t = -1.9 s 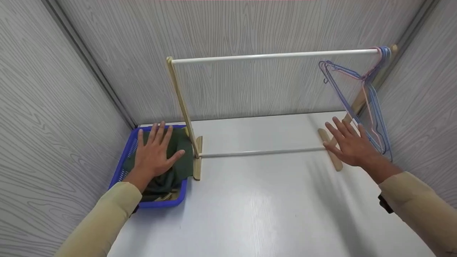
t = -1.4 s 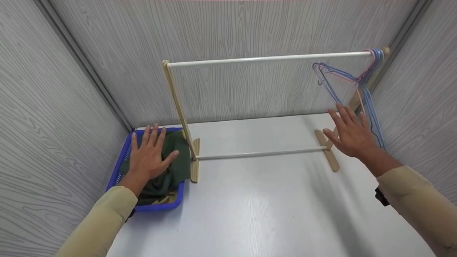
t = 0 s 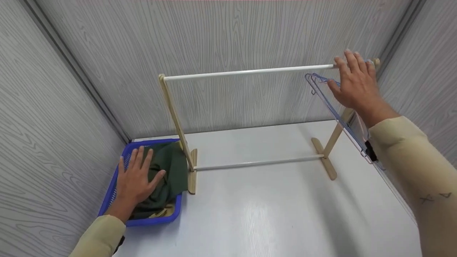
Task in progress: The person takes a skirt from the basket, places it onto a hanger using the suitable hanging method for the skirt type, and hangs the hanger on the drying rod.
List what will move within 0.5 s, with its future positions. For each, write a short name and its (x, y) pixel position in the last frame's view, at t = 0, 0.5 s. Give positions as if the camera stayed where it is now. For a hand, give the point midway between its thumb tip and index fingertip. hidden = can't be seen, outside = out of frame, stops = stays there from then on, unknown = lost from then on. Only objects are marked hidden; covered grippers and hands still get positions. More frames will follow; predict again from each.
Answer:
left hand: (155, 158) (146, 173)

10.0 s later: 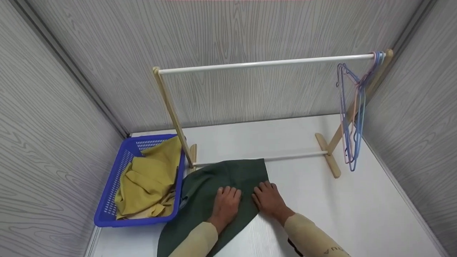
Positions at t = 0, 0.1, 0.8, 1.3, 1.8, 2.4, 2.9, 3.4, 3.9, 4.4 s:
dark green skirt: (210, 203) (211, 201) (219, 187) (221, 178) (236, 177) (233, 182) (230, 186) (231, 186) (240, 188) (240, 199)
left hand: (234, 188) (235, 184) (217, 146) (204, 140) (228, 140) (232, 149) (228, 153) (220, 155) (207, 160) (233, 166)
right hand: (252, 188) (252, 186) (245, 157) (250, 147) (242, 141) (243, 146) (251, 151) (265, 151) (274, 153) (247, 162)

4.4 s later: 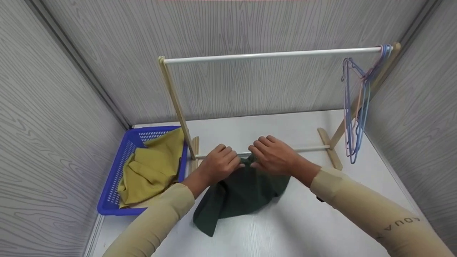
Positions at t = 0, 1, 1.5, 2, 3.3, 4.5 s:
dark green skirt: (243, 190) (247, 190) (248, 190) (247, 188) (259, 172) (248, 161)
left hand: (236, 158) (240, 158) (238, 158) (238, 160) (209, 161) (189, 132)
right hand: (250, 154) (246, 152) (249, 150) (248, 157) (273, 133) (292, 130)

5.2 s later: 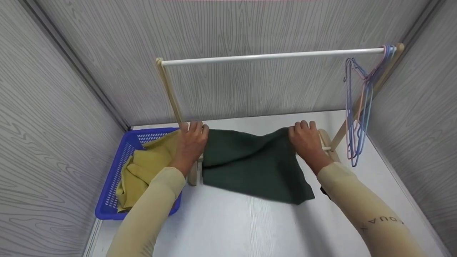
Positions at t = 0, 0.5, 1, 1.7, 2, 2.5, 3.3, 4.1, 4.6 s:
dark green skirt: (253, 163) (252, 163) (252, 163) (252, 163) (249, 164) (246, 167) (247, 160) (245, 156) (245, 156)
left hand: (199, 125) (204, 146) (213, 165) (234, 183) (235, 181) (233, 179) (230, 162) (258, 176) (259, 167)
right hand: (294, 129) (292, 144) (292, 160) (287, 180) (286, 181) (288, 192) (272, 183) (272, 169) (272, 174)

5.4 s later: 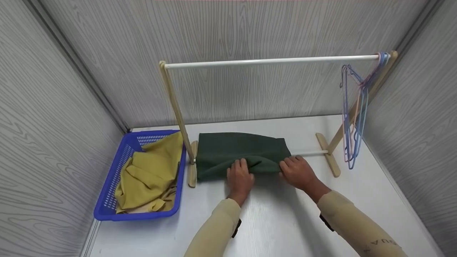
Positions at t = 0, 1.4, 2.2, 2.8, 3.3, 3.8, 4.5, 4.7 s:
dark green skirt: (243, 156) (245, 183) (245, 178) stops
right hand: (279, 165) (282, 207) (271, 183) (270, 180) (270, 177) (288, 147) (347, 110) (359, 111)

